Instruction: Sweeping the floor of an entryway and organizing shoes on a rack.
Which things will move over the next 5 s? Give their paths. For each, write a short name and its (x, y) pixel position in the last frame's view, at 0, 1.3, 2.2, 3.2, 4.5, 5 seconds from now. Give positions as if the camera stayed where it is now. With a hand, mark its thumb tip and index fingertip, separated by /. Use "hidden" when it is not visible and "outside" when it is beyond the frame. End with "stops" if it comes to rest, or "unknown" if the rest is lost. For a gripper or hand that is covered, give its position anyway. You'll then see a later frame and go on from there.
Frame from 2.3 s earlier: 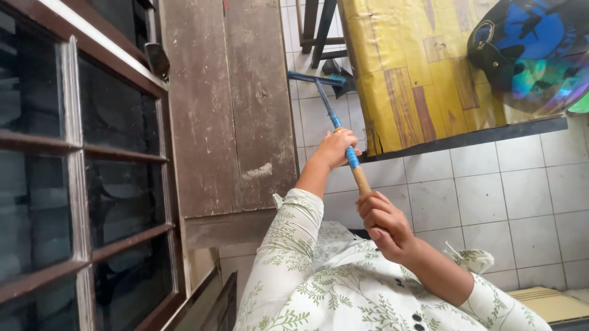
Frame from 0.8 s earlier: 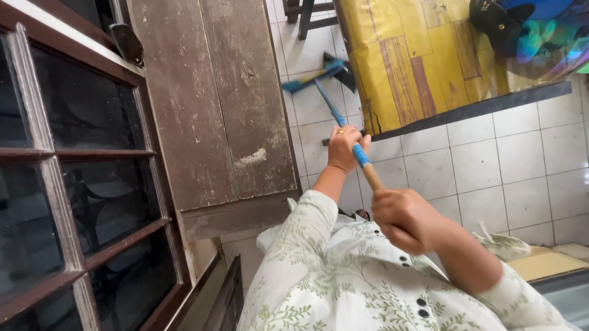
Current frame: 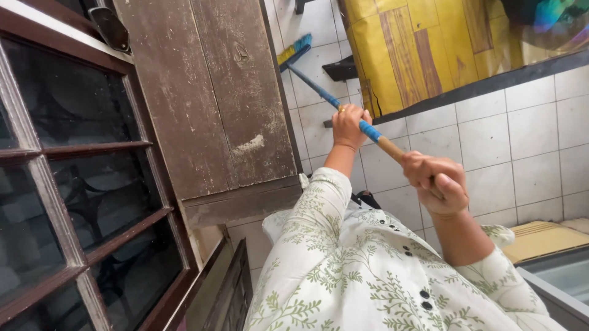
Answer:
broom with blue and wooden handle: (333, 102) (414, 192) (395, 220) (389, 190) (389, 220) (351, 149)
left hand: (366, 111)/(361, 118) (433, 169)/(428, 179) (424, 205)/(416, 214) (443, 181)/(442, 186) (431, 195)/(421, 209) (347, 162)/(338, 156)
right hand: (441, 179)/(431, 187) outside outside (579, 260)/(557, 266) outside (300, 274)/(307, 268)

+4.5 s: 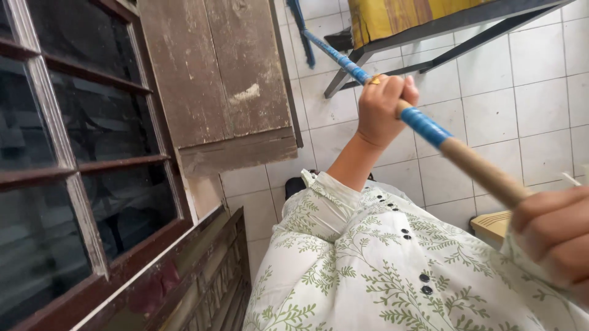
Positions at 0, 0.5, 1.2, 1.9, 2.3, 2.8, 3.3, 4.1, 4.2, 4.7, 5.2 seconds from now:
broom with blue and wooden handle: (359, 74) (337, 65) (332, 65) (333, 78) (339, 93) (350, 84) (340, 71) (339, 53) (339, 51) (352, 25) (368, 70)
left hand: (410, 77)/(400, 95) (338, 94)/(328, 88) (371, 94)/(358, 93) (354, 114)/(342, 111) (361, 128)/(352, 129) (362, 121)/(353, 122) (332, 105)/(324, 100) (333, 87)/(338, 82) (339, 81)/(342, 79) (372, 64)/(379, 59) (372, 94)/(378, 94)
right hand: (526, 287)/(578, 278) (281, 180)/(289, 176) (397, 185)/(398, 190) (351, 172)/(359, 170) (384, 203)/(390, 200) (363, 227)/(375, 223) (227, 150)/(249, 153) (325, 146)/(334, 158) (341, 139)/(353, 150) (460, 132)/(431, 154) (442, 137)/(430, 160)

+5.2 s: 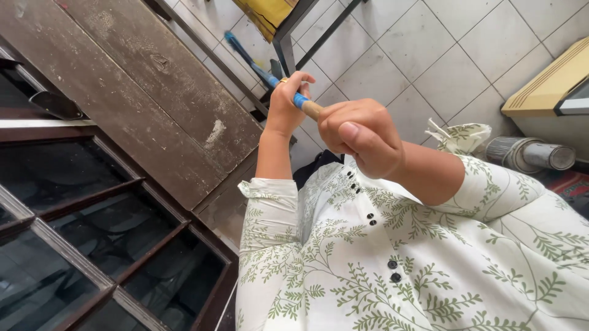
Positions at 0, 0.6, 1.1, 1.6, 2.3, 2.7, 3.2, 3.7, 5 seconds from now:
broom with blue and wooden handle: (273, 83) (338, 132) (414, 146) outside outside outside (530, 162) stops
black angular plastic panel: (264, 103) (264, 103) (264, 103) (264, 103) (264, 103) (264, 103) (264, 103) (264, 103) (306, 112)
left hand: (306, 84)/(310, 81) (357, 119)/(353, 107) (402, 106)/(394, 102) outside outside outside (510, 107)/(515, 78) (353, 159)/(339, 145) (326, 145)/(316, 137)
right hand: (348, 132)/(360, 148) (419, 153)/(417, 182) outside/(512, 190) outside outside outside (502, 114)/(534, 86) (373, 145)/(370, 122) (335, 131)/(331, 122)

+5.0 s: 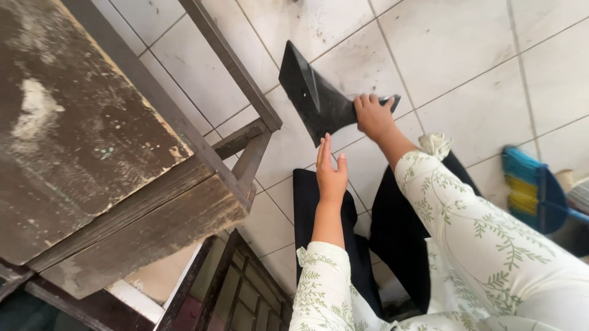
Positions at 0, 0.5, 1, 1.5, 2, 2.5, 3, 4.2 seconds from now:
black angular plastic panel: (324, 101) (377, 142) hidden hidden hidden hidden hidden hidden
left hand: (342, 155)/(328, 134) (404, 230)/(391, 195) unknown
right hand: (362, 119)/(359, 101) (428, 199)/(445, 158) unknown

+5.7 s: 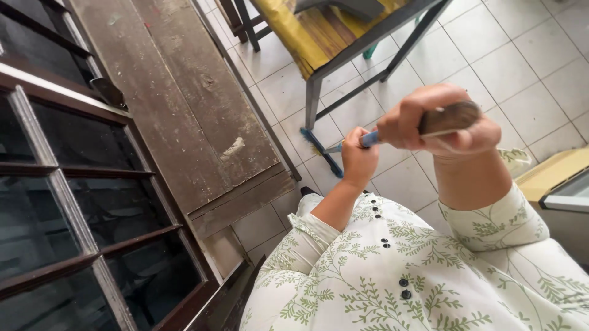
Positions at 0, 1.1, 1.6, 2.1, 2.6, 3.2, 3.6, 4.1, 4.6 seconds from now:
broom with blue and wooden handle: (364, 142) (275, 83) (288, 93) (300, 90) (301, 134) (322, 151) (324, 153) (342, 158) (303, 126)
left hand: (380, 131)/(370, 141) (291, 104)/(288, 97) (288, 74)/(287, 88) (301, 112)/(298, 106) (317, 137)/(305, 142) (354, 155)/(347, 163) (353, 147)/(353, 160) (388, 145)/(376, 162) (330, 136)/(319, 140)
right hand: (471, 139)/(422, 147) (271, 114)/(272, 113) (258, 101)/(273, 102) (275, 128)/(279, 129) (299, 171)/(307, 174) (405, 180)/(400, 190) (405, 180)/(399, 192) (479, 193)/(482, 196) (346, 199)/(350, 197)

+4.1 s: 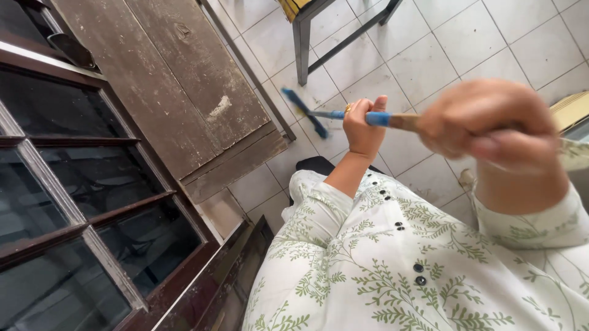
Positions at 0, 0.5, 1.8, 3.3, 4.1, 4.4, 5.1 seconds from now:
broom with blue and wooden handle: (338, 115) (290, 75) (359, 124) (437, 125) (441, 135) (406, 157) (332, 228)
left hand: (385, 97)/(372, 118) (322, 91)/(311, 96) (389, 127)/(385, 135) (454, 145)/(453, 146) (477, 144)/(473, 144) (430, 165)/(426, 163) (378, 212)/(376, 215)
right hand: (489, 148)/(491, 151) (338, 160)/(342, 157) (484, 205)/(475, 202) (561, 191)/(567, 209) outside (565, 186)/(588, 202) (498, 265)/(502, 273)

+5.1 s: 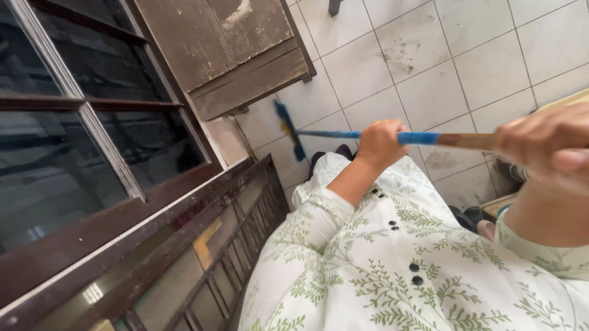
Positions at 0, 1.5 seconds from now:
broom with blue and wooden handle: (353, 135) outside
left hand: (405, 134)/(402, 137) (515, 8)/(496, 3)
right hand: (577, 152)/(570, 172) outside

